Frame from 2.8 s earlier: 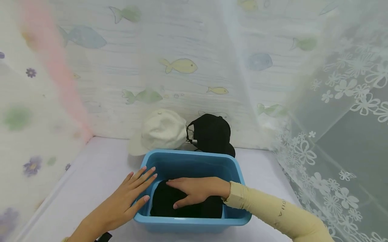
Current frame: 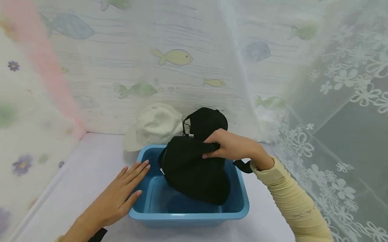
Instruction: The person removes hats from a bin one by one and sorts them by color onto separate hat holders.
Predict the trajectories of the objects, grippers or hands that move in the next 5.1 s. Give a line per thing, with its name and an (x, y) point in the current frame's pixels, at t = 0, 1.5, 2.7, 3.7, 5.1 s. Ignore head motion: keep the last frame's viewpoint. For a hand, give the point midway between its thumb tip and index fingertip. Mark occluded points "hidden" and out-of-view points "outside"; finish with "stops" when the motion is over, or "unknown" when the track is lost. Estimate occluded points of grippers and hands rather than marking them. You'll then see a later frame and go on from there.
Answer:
black baseball cap: (194, 168) (213, 123) (214, 130) stops
right hand: (201, 159) (216, 112) (207, 119) (235, 117) (232, 144)

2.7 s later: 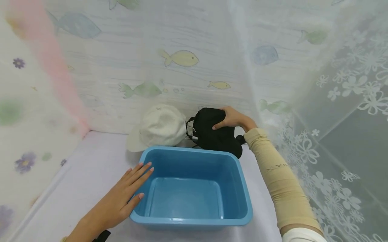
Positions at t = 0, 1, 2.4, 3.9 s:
left hand: (148, 181) (151, 159) (198, 112) (198, 118)
right hand: (210, 119) (238, 119) (235, 146) (233, 144)

